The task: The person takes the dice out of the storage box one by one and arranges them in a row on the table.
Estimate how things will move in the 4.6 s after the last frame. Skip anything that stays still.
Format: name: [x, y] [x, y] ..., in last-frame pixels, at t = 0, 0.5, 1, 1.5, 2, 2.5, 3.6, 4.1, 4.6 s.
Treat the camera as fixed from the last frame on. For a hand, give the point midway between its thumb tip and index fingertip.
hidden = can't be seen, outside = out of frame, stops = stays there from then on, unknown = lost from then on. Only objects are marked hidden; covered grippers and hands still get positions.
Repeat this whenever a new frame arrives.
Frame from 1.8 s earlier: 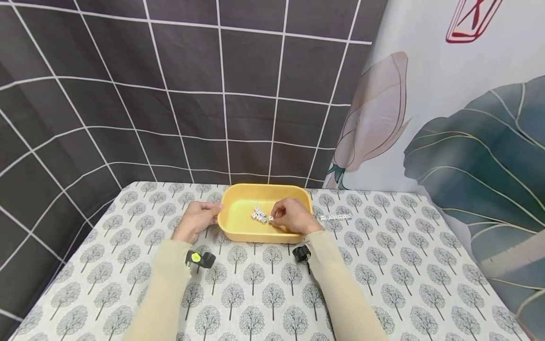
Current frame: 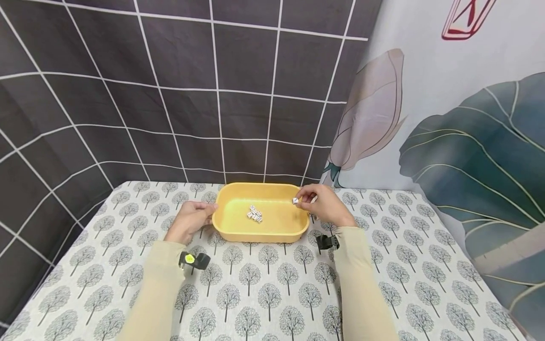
small white die: [295, 200] [309, 197] [324, 196] [339, 196] [350, 204] [351, 212] stops
right hand: [299, 205] [314, 201] [329, 199] [345, 200] [355, 207] [357, 213] [356, 219] [356, 214] [347, 203]

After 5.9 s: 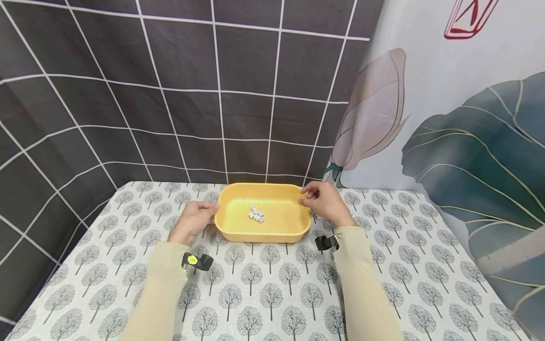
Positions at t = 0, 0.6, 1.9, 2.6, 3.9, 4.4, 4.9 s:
small white die: hidden hidden [262, 217] [266, 216] [287, 201] [302, 196] [318, 193]
right hand: [304, 198] [284, 206] [267, 221] [269, 221] [290, 205] [306, 200] [323, 197]

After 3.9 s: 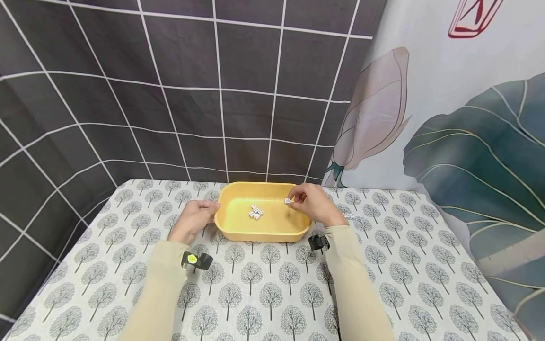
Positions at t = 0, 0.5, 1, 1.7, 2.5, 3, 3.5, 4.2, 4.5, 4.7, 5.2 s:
small white die: [288, 201] [303, 196] [319, 193] [344, 196] [359, 207] [357, 213] stops
right hand: [291, 205] [307, 200] [323, 197] [350, 200] [363, 211] [363, 216] [362, 219] [360, 216] [354, 207] [347, 202] [331, 197]

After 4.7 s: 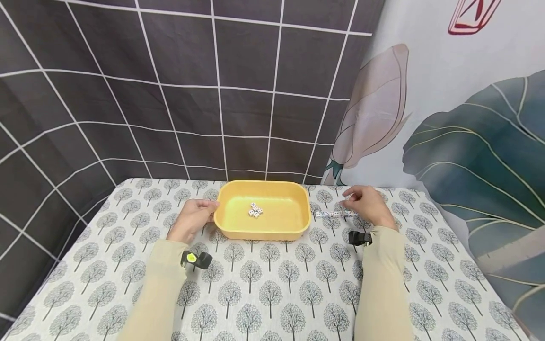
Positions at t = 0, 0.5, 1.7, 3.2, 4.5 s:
right hand: [346, 200] [331, 195] [290, 197] [262, 215] [271, 211]

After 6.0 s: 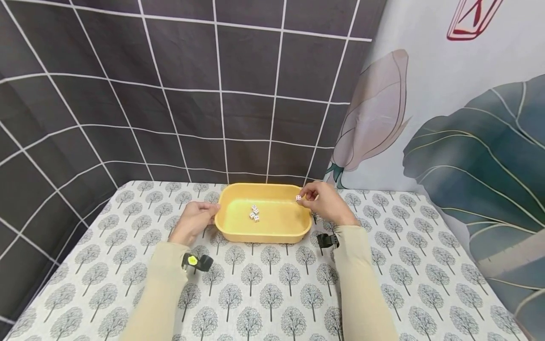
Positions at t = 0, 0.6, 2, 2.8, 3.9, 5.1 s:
small white die: [299, 198] [311, 196] [348, 198] [362, 210] [360, 215] [359, 216]
right hand: [302, 202] [316, 200] [353, 202] [365, 212] [365, 219] [349, 202]

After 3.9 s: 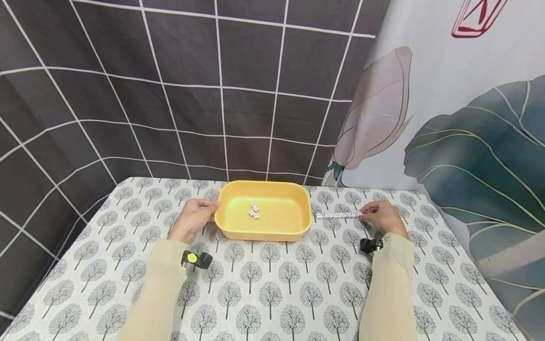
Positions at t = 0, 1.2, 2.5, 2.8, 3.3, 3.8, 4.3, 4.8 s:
right hand: [365, 217] [350, 201] [303, 188] [291, 190] [276, 196] [266, 211] [260, 219] [262, 219]

